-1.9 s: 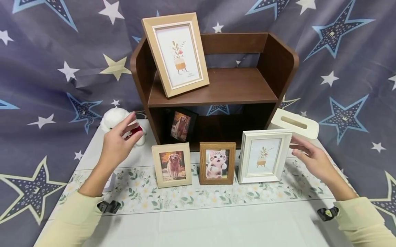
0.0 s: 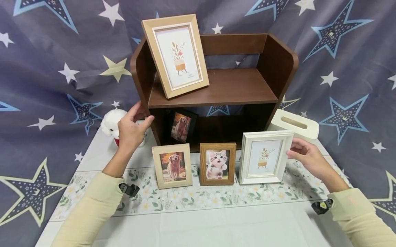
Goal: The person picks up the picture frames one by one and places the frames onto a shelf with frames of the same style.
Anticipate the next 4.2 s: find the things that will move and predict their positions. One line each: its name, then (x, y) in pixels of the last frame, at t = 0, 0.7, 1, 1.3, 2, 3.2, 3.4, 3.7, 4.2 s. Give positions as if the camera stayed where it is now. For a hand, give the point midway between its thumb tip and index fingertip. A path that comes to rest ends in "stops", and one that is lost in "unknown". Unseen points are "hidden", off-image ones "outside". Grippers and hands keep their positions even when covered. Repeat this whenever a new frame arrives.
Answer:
white picture frame with plant print: (265, 158) (273, 149) (278, 145) (281, 141) (284, 129) (282, 88) (280, 75) (275, 63) (266, 51)
right hand: (281, 147) (290, 140) (297, 135) (302, 131) (310, 119) (314, 78) (312, 68) (304, 58) (293, 46)

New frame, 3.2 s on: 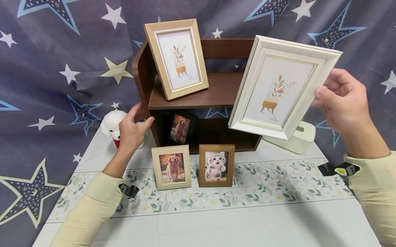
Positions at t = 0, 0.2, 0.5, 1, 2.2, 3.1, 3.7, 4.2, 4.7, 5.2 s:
white picture frame with plant print: (280, 91) (278, 79) (273, 67) (264, 55) (251, 54) (246, 57) stops
right hand: (310, 82) (308, 72) (301, 62) (290, 51) (267, 49) (262, 50) (262, 49) (263, 58) (265, 68) (262, 87)

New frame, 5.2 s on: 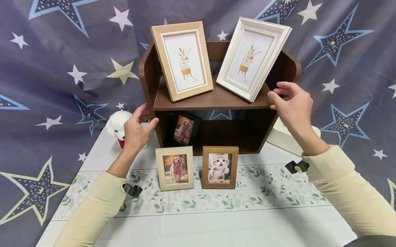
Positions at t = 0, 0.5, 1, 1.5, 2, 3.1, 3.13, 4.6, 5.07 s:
brown wooden frame with kitten photo: (220, 168) (220, 168) (220, 168) (220, 168) (220, 168) (220, 167) (220, 167) (223, 159) (223, 149)
right hand: (268, 89) (263, 105) (255, 117) (243, 134) (235, 145) (231, 151) (231, 151) (235, 144) (237, 136)

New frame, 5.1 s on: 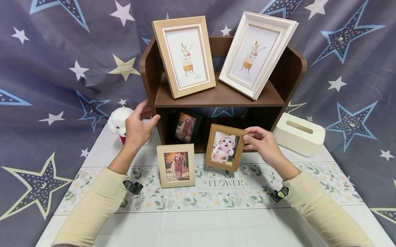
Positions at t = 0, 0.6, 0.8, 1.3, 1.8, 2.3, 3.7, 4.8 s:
brown wooden frame with kitten photo: (225, 148) (225, 139) (224, 138) (222, 134) (219, 131) (219, 129) (216, 126) (217, 126)
right hand: (239, 135) (239, 128) (239, 127) (235, 124) (232, 122) (232, 120) (228, 118) (230, 121)

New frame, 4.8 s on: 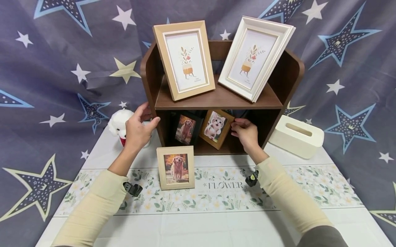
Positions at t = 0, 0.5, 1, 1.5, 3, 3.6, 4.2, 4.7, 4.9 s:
beige frame with dog photo: (176, 168) (176, 168) (176, 168) (176, 168) (176, 168) (176, 168) (176, 168) (179, 167) (183, 165)
right hand: (229, 123) (226, 128) (220, 134) (213, 140) (191, 148) (187, 151) (187, 151) (191, 149) (194, 147)

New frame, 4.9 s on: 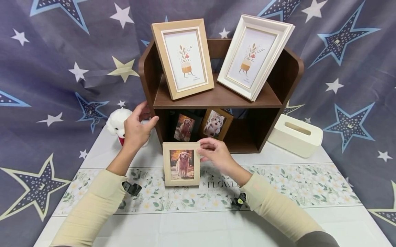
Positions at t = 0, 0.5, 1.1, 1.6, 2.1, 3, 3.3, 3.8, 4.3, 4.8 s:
beige frame with dog photo: (182, 164) (190, 159) (196, 156) (203, 152) (210, 151) (227, 148) (232, 147) (239, 145) (245, 142) (246, 140)
right hand: (193, 147) (202, 143) (209, 141) (217, 138) (224, 138) (242, 136) (248, 136) (255, 136) (259, 135) (260, 135)

